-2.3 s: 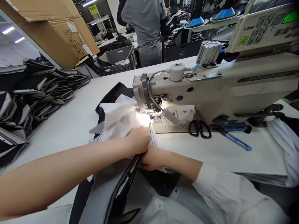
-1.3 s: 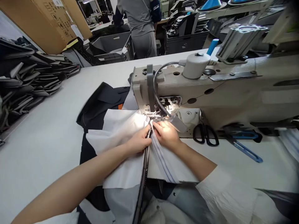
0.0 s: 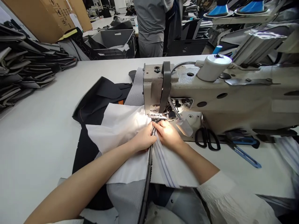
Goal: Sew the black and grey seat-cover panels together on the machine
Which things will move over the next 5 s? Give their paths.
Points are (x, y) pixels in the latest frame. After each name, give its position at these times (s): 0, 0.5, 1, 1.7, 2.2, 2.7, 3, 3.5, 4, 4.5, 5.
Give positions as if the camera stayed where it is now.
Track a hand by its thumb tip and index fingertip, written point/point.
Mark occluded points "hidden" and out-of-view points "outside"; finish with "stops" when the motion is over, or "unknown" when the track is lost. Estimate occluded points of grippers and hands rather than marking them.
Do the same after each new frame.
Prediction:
black and grey seat cover with orange stripe and white lining: (114, 137) (116, 135) (116, 132) (115, 129) (117, 126) (117, 127) (115, 129) (89, 149) (81, 150) (69, 155) (70, 154)
white strip with blue stripes: (164, 162) (165, 163) (166, 161) (169, 163) (171, 166) (172, 166) (171, 168) (154, 168) (154, 168) (129, 165) (126, 160)
black-handled scissors: (206, 134) (206, 134) (206, 134) (206, 134) (206, 134) (206, 134) (206, 134) (206, 134) (192, 143) (167, 151) (150, 149)
right hand: (157, 129)/(153, 123) (156, 127)/(156, 128) (157, 125)/(155, 127) (157, 129)/(152, 126) (158, 129)/(154, 124) (159, 131)/(154, 126) (159, 144)/(157, 131) (166, 156)/(160, 145) (195, 156)/(190, 148) (166, 155)/(157, 145) (138, 153)/(134, 138)

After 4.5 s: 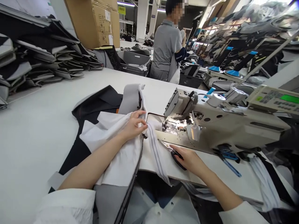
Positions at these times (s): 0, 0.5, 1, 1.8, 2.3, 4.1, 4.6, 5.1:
black and grey seat cover with orange stripe and white lining: (110, 137) (107, 137) (108, 137) (118, 143) hidden (92, 162) (89, 163) (103, 146)
black-handled scissors: (174, 154) (162, 149) (162, 148) (207, 150) stops
left hand: (147, 125)/(145, 127) (146, 123)/(145, 126) (146, 121)/(146, 123) (132, 141)/(129, 138) unknown
right hand: (177, 155)/(170, 146) (156, 149)/(155, 137) (159, 146)/(155, 142) (151, 154)/(146, 154) (160, 151)/(152, 149) (139, 214)/(132, 214) unknown

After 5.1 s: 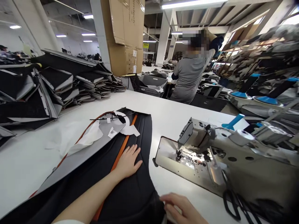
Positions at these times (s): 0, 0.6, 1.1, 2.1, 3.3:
black and grey seat cover with orange stripe and white lining: (112, 168) (115, 170) (111, 177) (121, 172) (127, 176)
left hand: (141, 162)/(140, 149) (142, 171)/(148, 168) (136, 166)/(138, 156) (135, 177)/(138, 164) (155, 150)/(155, 142)

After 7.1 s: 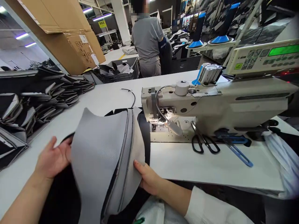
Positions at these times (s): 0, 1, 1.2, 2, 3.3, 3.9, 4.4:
black and grey seat cover with orange stripe and white lining: (65, 187) (104, 147) (102, 146) (107, 151) (110, 149) (110, 148) (111, 145)
curved grey fabric panel: (107, 165) (127, 161) (130, 159) (129, 178) (133, 178) (136, 178) (137, 173)
left hand: (72, 137)/(82, 131) (141, 125)/(142, 119) (141, 118)/(141, 114) (149, 138)/(149, 133) (153, 138)/(155, 131) (152, 143)/(154, 135) (153, 137)/(153, 137)
right hand: (135, 161)/(126, 164) (145, 183)/(141, 180) (140, 172)/(138, 172) (145, 182)/(139, 180) (149, 181)/(144, 181) (150, 183)/(145, 181) (152, 177)/(148, 178)

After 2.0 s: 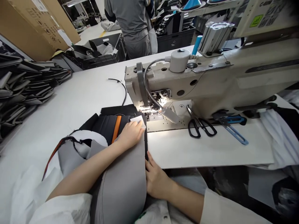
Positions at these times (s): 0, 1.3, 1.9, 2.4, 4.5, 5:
black and grey seat cover with orange stripe and white lining: (96, 149) (99, 146) (99, 145) (99, 142) (101, 138) (101, 134)
curved grey fabric panel: (124, 174) (128, 174) (132, 173) (133, 167) (136, 158) (134, 156)
left hand: (142, 128)/(142, 122) (147, 127)/(148, 119) (146, 133)/(147, 124) (147, 127)/(147, 126) (139, 121)/(142, 116) (141, 121)/(143, 116)
right hand: (141, 175)/(135, 173) (147, 173)/(141, 173) (147, 174)/(141, 173) (149, 168)/(145, 169) (151, 132)/(150, 128) unknown

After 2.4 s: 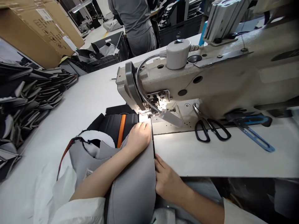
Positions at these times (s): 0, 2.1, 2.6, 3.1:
black and grey seat cover with orange stripe and white lining: (100, 146) (103, 141) (102, 137) (105, 143)
curved grey fabric panel: (133, 174) (137, 165) (135, 162) (139, 170)
left hand: (148, 130)/(149, 129) (140, 124)/(144, 118) (141, 124)/(145, 118) (147, 131)/(150, 122)
right hand: (151, 175)/(147, 176) (153, 135)/(152, 131) unknown

